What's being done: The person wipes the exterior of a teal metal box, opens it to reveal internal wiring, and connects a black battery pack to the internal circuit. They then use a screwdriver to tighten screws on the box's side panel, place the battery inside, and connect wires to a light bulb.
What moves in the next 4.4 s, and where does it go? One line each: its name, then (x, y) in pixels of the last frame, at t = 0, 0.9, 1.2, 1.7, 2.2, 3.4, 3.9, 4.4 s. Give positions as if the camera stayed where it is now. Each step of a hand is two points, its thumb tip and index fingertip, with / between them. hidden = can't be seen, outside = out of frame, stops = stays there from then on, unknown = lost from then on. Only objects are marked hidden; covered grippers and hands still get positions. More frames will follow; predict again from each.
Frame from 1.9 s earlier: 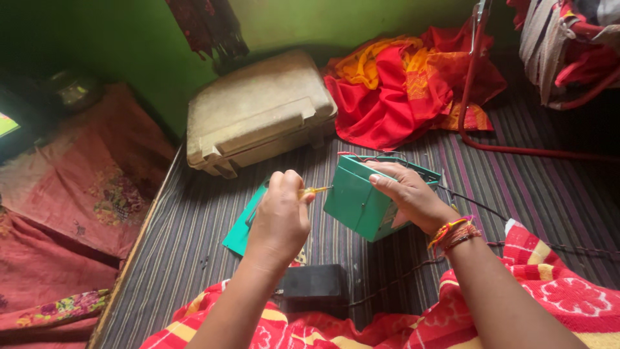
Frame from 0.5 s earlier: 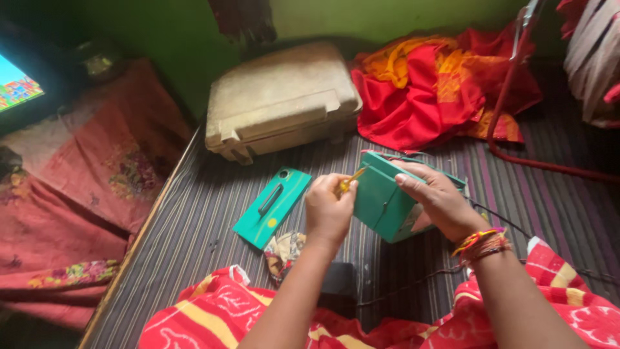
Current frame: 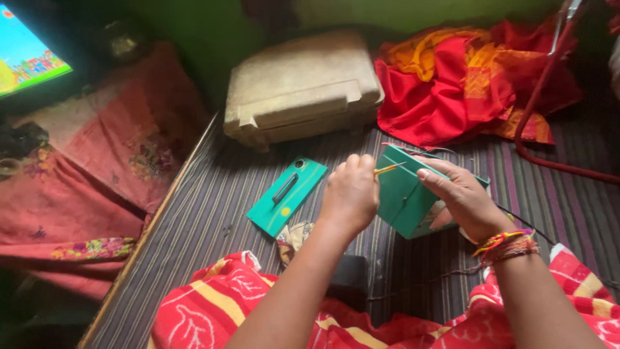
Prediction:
small yellow screwdriver: (384, 170) (233, 217) (201, 206) (331, 193) (389, 204) (391, 208) (390, 207) (392, 203)
left hand: (375, 176)/(368, 173) (243, 230)/(228, 230) (212, 206)/(209, 218) (321, 206)/(321, 198) (379, 214)/(379, 202) (385, 218)/(380, 210) (383, 218)/(378, 210) (385, 213)/(380, 215)

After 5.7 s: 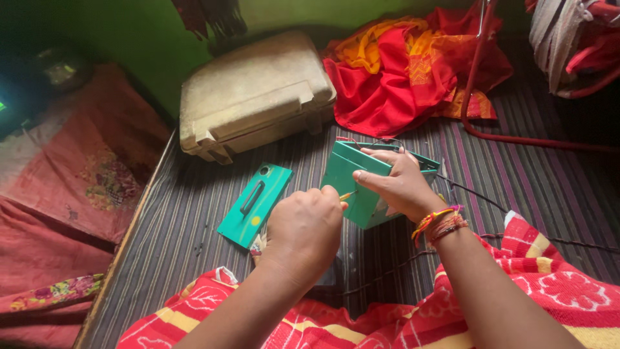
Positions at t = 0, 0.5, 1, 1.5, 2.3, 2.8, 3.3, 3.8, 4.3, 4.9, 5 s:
left hand: (341, 207)/(327, 212) (343, 202)/(328, 205) (336, 207)/(337, 204) (337, 200)/(321, 190) (333, 200)/(320, 211) (324, 205)/(325, 205) (338, 203)/(327, 210) (338, 199)/(328, 202) (332, 208)/(334, 201) (336, 208)/(321, 205) (339, 205)/(325, 208)

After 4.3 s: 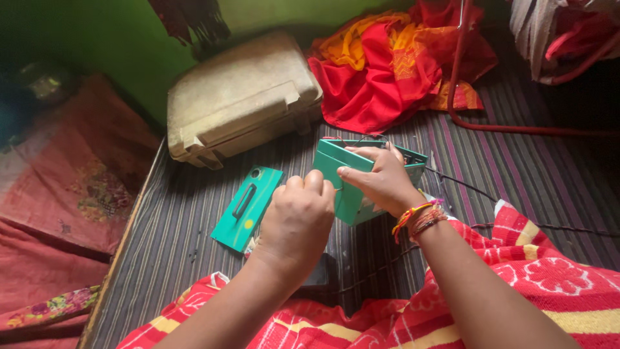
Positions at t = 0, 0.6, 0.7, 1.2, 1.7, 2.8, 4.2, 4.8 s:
teal metal box: (361, 180) (363, 180) (363, 181) (364, 180) (361, 180) (364, 178) (348, 187) (340, 187)
small teal side panel: (329, 179) (328, 186) (328, 186) (328, 184) (328, 181) (329, 177) (315, 205) (294, 227)
left hand: (320, 205)/(322, 198) (324, 205)/(309, 203) (326, 202)/(312, 206) (324, 200)/(314, 205) (328, 196)/(317, 202) (335, 189)/(318, 194) (276, 209)/(274, 211) (194, 242)/(194, 244)
right hand: (343, 173)/(347, 153) (341, 174)/(345, 158) (341, 174)/(345, 158) (340, 174)/(345, 156) (338, 175)/(342, 159) (339, 172)/(344, 154) (326, 189)/(331, 172) (300, 212)/(304, 199)

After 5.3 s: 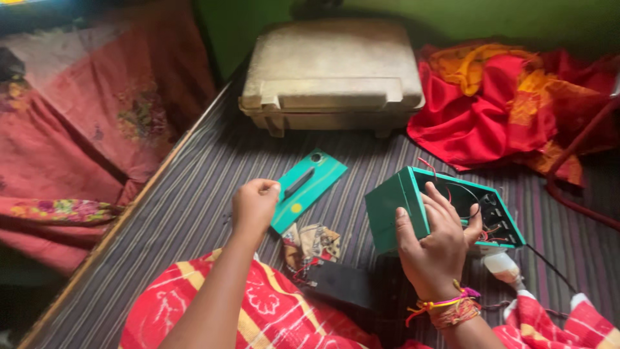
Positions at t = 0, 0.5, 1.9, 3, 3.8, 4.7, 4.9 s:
teal metal box: (441, 213) (450, 224) (449, 227) (453, 218) (453, 218) (458, 228) (455, 227)
small teal side panel: (380, 223) (371, 221) (372, 222) (383, 230) (371, 207) (273, 167) (271, 165)
left hand: (277, 188)/(276, 189) (366, 221)/(355, 223) (366, 228)/(364, 206) (375, 220)/(377, 227) (355, 201)/(356, 208) (300, 178)/(303, 178) (343, 229)/(343, 227)
right hand: (399, 212)/(407, 199) (371, 231)/(383, 221) (369, 239)/(383, 224) (405, 208)/(402, 212) (404, 203)/(404, 204) (379, 226)/(390, 220) (391, 219)/(393, 215)

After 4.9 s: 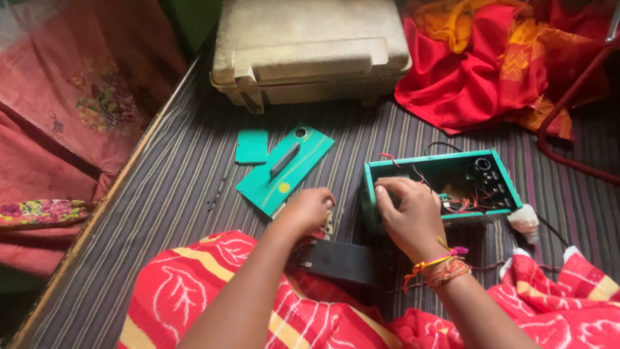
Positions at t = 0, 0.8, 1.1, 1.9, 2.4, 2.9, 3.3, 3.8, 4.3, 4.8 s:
teal metal box: (441, 191) (426, 192) (416, 190) (421, 193) (416, 195) (429, 188) (429, 188) (425, 192) stops
black battery pack: (337, 262) (340, 259) (323, 238) (334, 194) (353, 197) (356, 197) (353, 197) (350, 199) (356, 197) (364, 196)
left hand: (330, 204)/(330, 202) (328, 266)/(338, 245) (316, 255)/(314, 230) (328, 213)/(327, 188) (347, 209)/(344, 192) (346, 222)/(345, 185) (346, 222)/(345, 188) (332, 218)/(329, 198) (334, 217)/(332, 197) (353, 223)/(342, 162)
right hand: (378, 188)/(379, 184) (484, 197)/(500, 184) (489, 179)/(484, 180) (489, 182)/(480, 184) (488, 182)/(478, 182) (401, 172)/(420, 159) (399, 167)/(402, 150) (440, 163)/(445, 148) (460, 151)/(459, 145) (460, 155)/(460, 147)

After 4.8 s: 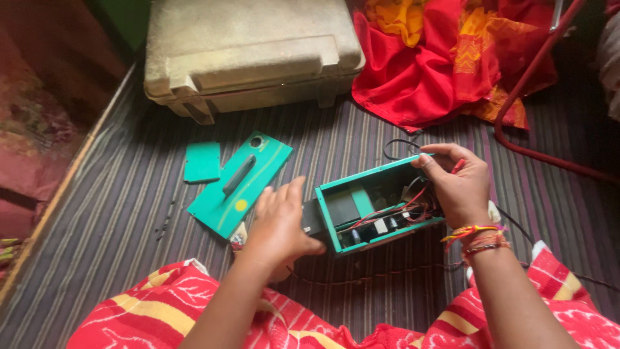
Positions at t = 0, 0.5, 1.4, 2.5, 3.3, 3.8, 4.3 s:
black battery pack: (327, 212) (325, 212) (348, 206) (363, 197) (357, 198) (354, 204) (354, 204)
left hand: (319, 242)/(301, 177) (299, 245)/(290, 222) (313, 233)/(318, 198) (322, 231)/(320, 213) (305, 227)/(314, 212) (293, 202)/(288, 183) (339, 212)/(340, 199)
right hand: (423, 158)/(423, 149) (423, 156)/(423, 147) (421, 157)/(423, 146) (421, 154)/(421, 148) (406, 156)/(404, 153) (357, 196)/(359, 200) (364, 192)/(359, 187)

